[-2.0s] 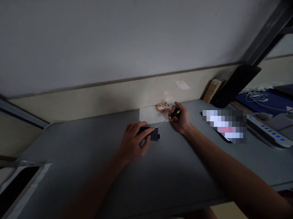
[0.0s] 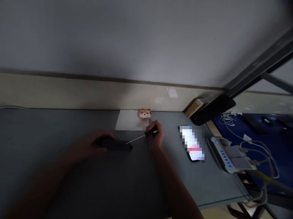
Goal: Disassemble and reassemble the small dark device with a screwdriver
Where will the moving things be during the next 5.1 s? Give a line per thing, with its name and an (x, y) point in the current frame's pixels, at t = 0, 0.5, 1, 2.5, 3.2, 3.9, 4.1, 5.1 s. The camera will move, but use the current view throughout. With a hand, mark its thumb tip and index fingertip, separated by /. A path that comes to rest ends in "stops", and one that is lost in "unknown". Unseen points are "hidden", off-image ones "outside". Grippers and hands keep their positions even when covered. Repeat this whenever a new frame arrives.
black and yellow screwdriver: (146, 134) (152, 130) (154, 137) (137, 169) (136, 170) (138, 168) (136, 168) (151, 157)
small dark device: (117, 145) (123, 140) (131, 142) (130, 142) stops
left hand: (107, 147)/(113, 139) (116, 144)/(117, 135) (121, 141)/(122, 139) (111, 143)/(116, 144) (109, 157)/(119, 146) (109, 158)/(119, 150) (110, 159)/(119, 152) (119, 135)/(121, 137)
right hand: (153, 120)/(151, 129) (160, 118)/(159, 128) (162, 123)/(162, 132) (139, 164)/(135, 167) (138, 166)/(136, 167) (143, 163)/(138, 165) (142, 163)/(137, 166) (164, 153)/(154, 157)

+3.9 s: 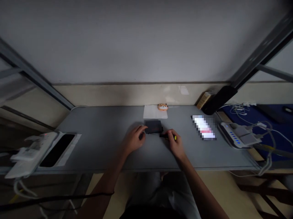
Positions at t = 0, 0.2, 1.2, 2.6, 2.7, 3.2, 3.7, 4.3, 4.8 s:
black and yellow screwdriver: (164, 136) (163, 136) (171, 133) (175, 136) (175, 135) (179, 138) (184, 137) stops
left hand: (143, 134)/(148, 129) (143, 135)/(148, 130) (147, 120)/(148, 122) (157, 131)/(159, 127) (158, 134)/(161, 129) (161, 137)/(164, 135) (162, 137)/(163, 138) (145, 115)/(146, 116) (154, 126)/(152, 120)
right hand: (168, 130)/(163, 137) (167, 131)/(162, 137) (180, 128)/(173, 134) (184, 130)/(179, 135) (184, 130)/(179, 135) (188, 133)/(182, 138) (195, 136)/(190, 138) (193, 136)/(187, 137) (192, 135)/(184, 136)

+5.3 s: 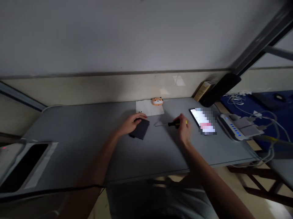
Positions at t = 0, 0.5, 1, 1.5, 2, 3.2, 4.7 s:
black and yellow screwdriver: (172, 124) (165, 121) (171, 119) (173, 118) (172, 117) (177, 123) (168, 131)
small dark device: (140, 128) (140, 129) (146, 132) (144, 131) stops
left hand: (140, 120)/(147, 121) (139, 120)/(148, 122) (153, 124)/(155, 124) (142, 111)/(143, 113) (137, 111)/(139, 111) (143, 125)/(143, 120) (150, 138)/(150, 122)
right hand: (180, 111)/(173, 122) (172, 109)/(167, 120) (181, 109)/(175, 117) (183, 109)/(178, 115) (183, 109)/(176, 115) (186, 110)/(179, 121) (167, 123)/(164, 133)

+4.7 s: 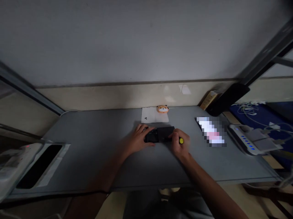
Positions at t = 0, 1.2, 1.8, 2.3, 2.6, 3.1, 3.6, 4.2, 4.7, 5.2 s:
black and yellow screwdriver: (173, 139) (180, 132) (176, 133) (176, 135) (178, 135) (171, 130) (166, 124) (162, 122) (167, 117) (167, 118)
left hand: (154, 145)/(155, 129) (151, 137)/(153, 128) (156, 140)/(158, 130) (154, 140)/(157, 131) (152, 139)/(156, 132) (152, 139)/(155, 134) stops
right hand: (173, 131)/(169, 141) (187, 120)/(180, 130) (182, 122)/(176, 133) (182, 124)/(176, 134) (186, 124)/(179, 134) (170, 120)/(170, 130) (161, 118)/(164, 125) (163, 113)/(162, 117) (173, 107)/(169, 113) (175, 105)/(167, 114)

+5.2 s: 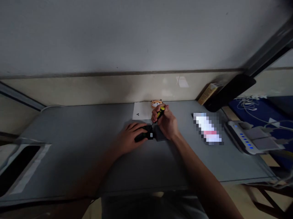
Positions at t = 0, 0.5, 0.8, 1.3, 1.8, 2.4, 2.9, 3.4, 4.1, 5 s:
black and yellow screwdriver: (159, 116) (156, 118) (156, 116) (153, 117) (154, 116) (155, 117) (154, 118) (157, 119) (153, 118) (157, 117)
right hand: (167, 100)/(159, 111) (165, 104)/(159, 112) (162, 103)/(155, 109) (155, 106)/(152, 114) (160, 102)/(155, 109) (163, 103)/(155, 110) (160, 105)/(160, 111) (163, 103)/(162, 110) stops

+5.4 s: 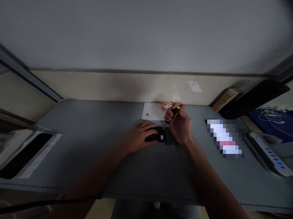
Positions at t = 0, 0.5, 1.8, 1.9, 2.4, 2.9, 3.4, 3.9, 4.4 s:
black and yellow screwdriver: (171, 117) (171, 117) (180, 133) (178, 134) (166, 118) (171, 119) (173, 121) (170, 120) (172, 118)
left hand: (157, 141)/(157, 136) (158, 141)/(157, 135) (157, 141)/(157, 135) (157, 141)/(157, 135) (156, 139)/(158, 130) (156, 139)/(156, 132) (158, 139)/(158, 131) (158, 139)/(158, 134) (158, 139)/(158, 134)
right hand: (184, 98)/(174, 109) (183, 99)/(172, 108) (195, 134)/(181, 133) (193, 136)/(180, 134) (170, 100)/(164, 113) (175, 103)/(170, 115) (178, 106)/(174, 117) (179, 104)/(174, 112) (181, 104)/(176, 111)

